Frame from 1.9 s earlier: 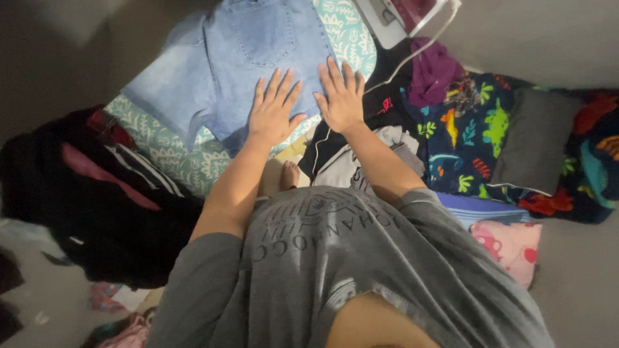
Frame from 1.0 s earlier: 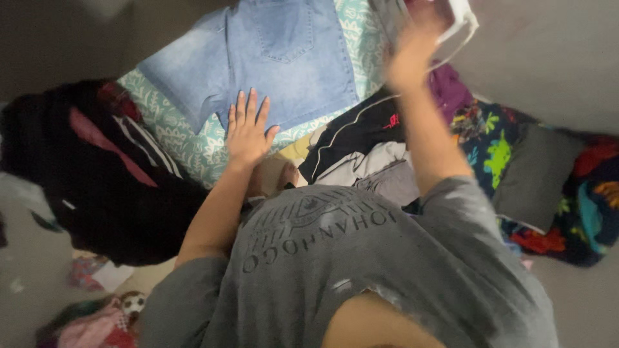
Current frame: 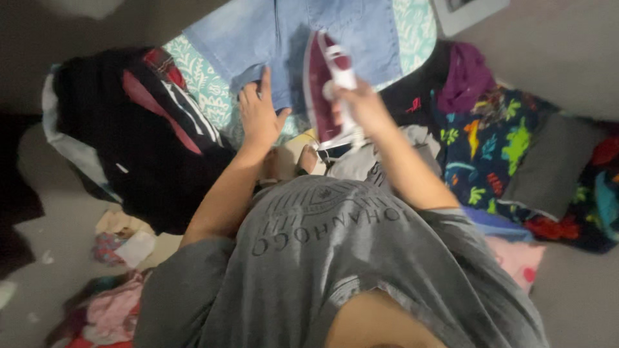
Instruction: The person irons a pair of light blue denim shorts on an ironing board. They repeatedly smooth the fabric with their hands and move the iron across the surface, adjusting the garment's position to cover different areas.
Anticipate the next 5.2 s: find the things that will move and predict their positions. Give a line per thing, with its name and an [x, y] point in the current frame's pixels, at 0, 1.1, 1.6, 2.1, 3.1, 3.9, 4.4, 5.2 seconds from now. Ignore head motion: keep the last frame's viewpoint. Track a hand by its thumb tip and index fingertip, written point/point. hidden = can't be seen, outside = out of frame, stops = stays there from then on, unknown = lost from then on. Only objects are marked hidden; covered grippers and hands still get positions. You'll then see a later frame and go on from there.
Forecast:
maroon and white steam iron: [329, 89] [269, 77] [265, 72] [270, 67] [284, 84] [284, 90] [280, 84] [301, 79]
light blue denim shorts: [295, 41] [298, 36] [301, 35] [301, 31] [293, 36] [294, 35] [291, 36] [281, 36]
left hand: [284, 111]/[266, 71] [250, 61]/[249, 58] [254, 60]/[253, 57] [254, 61]/[252, 57] [251, 53]/[246, 52] [249, 54]/[246, 54] [247, 56]/[243, 55] [236, 51]/[229, 49]
right hand: [339, 86]/[337, 86] [267, 82]/[268, 86] [267, 78]/[270, 83] [271, 73]/[273, 77] [297, 99]/[297, 102] [293, 105]/[299, 110] [290, 102]/[298, 109] [306, 96]/[312, 93]

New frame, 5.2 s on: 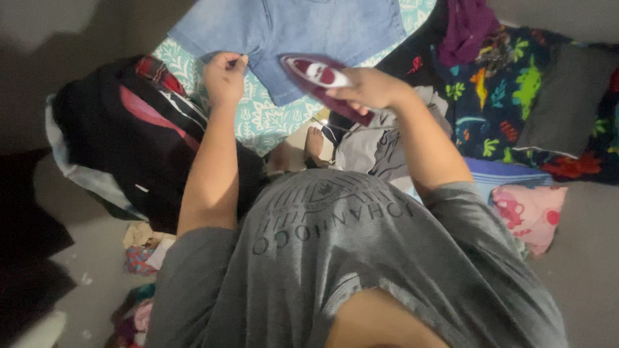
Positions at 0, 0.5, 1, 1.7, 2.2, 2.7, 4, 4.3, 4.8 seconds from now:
maroon and white steam iron: [327, 85] [335, 79] [335, 81] [324, 77] [318, 74] [317, 61] [310, 69] [307, 72] [312, 80]
left hand: [245, 57]/[237, 56] [270, 87]/[261, 71] [282, 100]/[262, 70] [260, 74]/[261, 67] [259, 69]/[261, 65] [264, 71]/[261, 66] [256, 64]/[246, 61] stops
right hand: [329, 95]/[333, 89] [339, 89]/[342, 84] [339, 92]/[339, 76] [342, 84]/[337, 71] [336, 74]/[325, 68] [337, 67]/[329, 54] [324, 75]/[324, 65] [321, 76]/[321, 69] [330, 84]/[325, 76]

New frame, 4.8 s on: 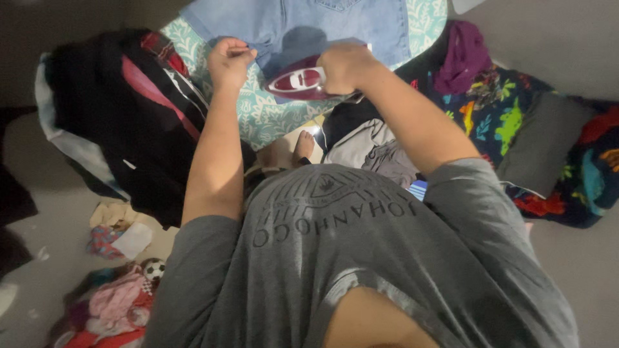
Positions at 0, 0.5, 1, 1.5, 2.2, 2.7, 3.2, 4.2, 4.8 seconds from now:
maroon and white steam iron: [313, 77] [313, 86] [308, 57] [309, 53] [328, 63] [323, 83] [323, 93] [297, 90] [299, 93]
right hand: [330, 83]/[326, 76] [334, 91]/[325, 81] [326, 62]/[324, 52] [328, 56]/[323, 45] [343, 71]/[341, 60] [337, 88]/[334, 82] [326, 105]/[331, 93] [300, 93]/[303, 96] [304, 92]/[313, 97]

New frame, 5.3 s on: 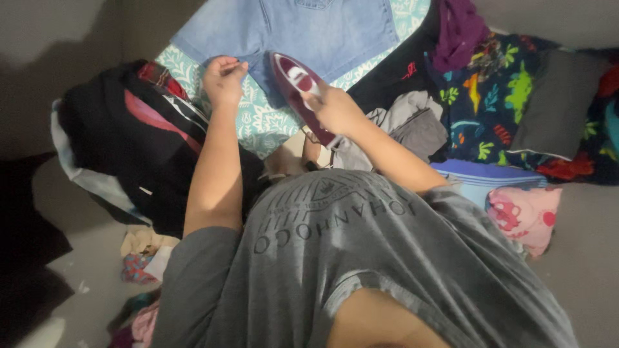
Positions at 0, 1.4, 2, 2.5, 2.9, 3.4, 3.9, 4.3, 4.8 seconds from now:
maroon and white steam iron: [305, 95] [297, 57] [276, 47] [285, 93] [291, 86] [346, 70] [351, 74] [349, 80] [332, 98]
light blue denim shorts: [288, 31] [270, 25] [271, 28] [275, 28] [278, 29] [292, 40] stops
left hand: [246, 66]/[236, 62] [239, 63]/[227, 59] [239, 64]/[228, 59] [234, 62]/[222, 58] [236, 62]/[223, 60] [291, 83]/[285, 62] [317, 102]/[294, 69] [288, 124]/[271, 114] [272, 112]/[270, 110]
right hand: [305, 97]/[317, 92] [294, 50]/[296, 61] [273, 37]/[276, 46] [279, 93]/[282, 94] [286, 86]/[294, 86] [345, 66]/[353, 73] [349, 69]/[351, 74] [356, 99]/[353, 83] [352, 108]/[335, 94]

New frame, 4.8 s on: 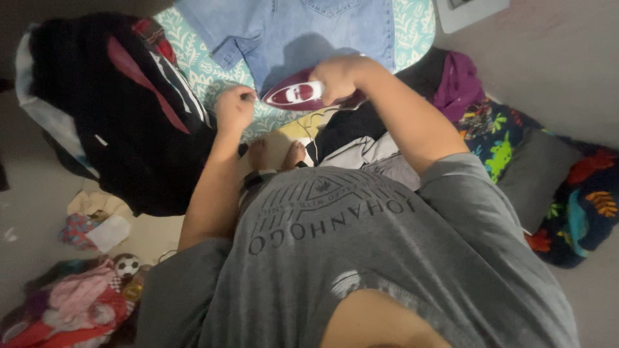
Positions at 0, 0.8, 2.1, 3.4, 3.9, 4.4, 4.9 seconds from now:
maroon and white steam iron: [311, 91] [306, 84] [340, 61] [328, 42] [332, 45] [334, 95] [332, 91]
left hand: [252, 93]/[250, 91] [254, 85]/[249, 84] [260, 85]/[247, 87] [254, 90]/[247, 89] [254, 90]/[247, 89] [259, 95]/[247, 90] [285, 137]/[292, 142]
right hand: [328, 104]/[315, 89] [311, 96]/[311, 78] [341, 60]/[339, 62] [338, 22]/[329, 34] [338, 27]/[332, 38] [333, 83]/[331, 90] [331, 84]/[328, 88]

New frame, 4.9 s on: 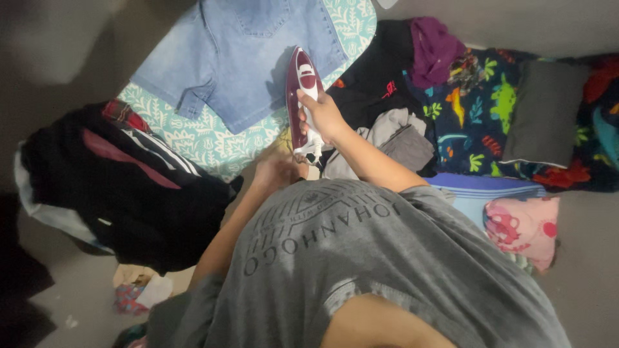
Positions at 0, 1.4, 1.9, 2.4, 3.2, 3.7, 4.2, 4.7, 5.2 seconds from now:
maroon and white steam iron: [304, 99] [314, 100] [320, 108] [315, 79] [330, 100] [324, 106] [316, 74] [359, 100] [390, 44]
left hand: [280, 153]/[288, 155] [268, 161]/[275, 169] [291, 94]/[277, 65] [287, 97]/[273, 66] [287, 91]/[273, 65] [324, 25]/[328, 20] unknown
right hand: [299, 93]/[300, 97] [310, 93]/[310, 101] [312, 106]/[312, 110] [311, 76]/[311, 82] [325, 98]/[324, 102] [319, 110]/[318, 112] [307, 75]/[307, 81] [356, 105]/[356, 105] [385, 56]/[389, 50]

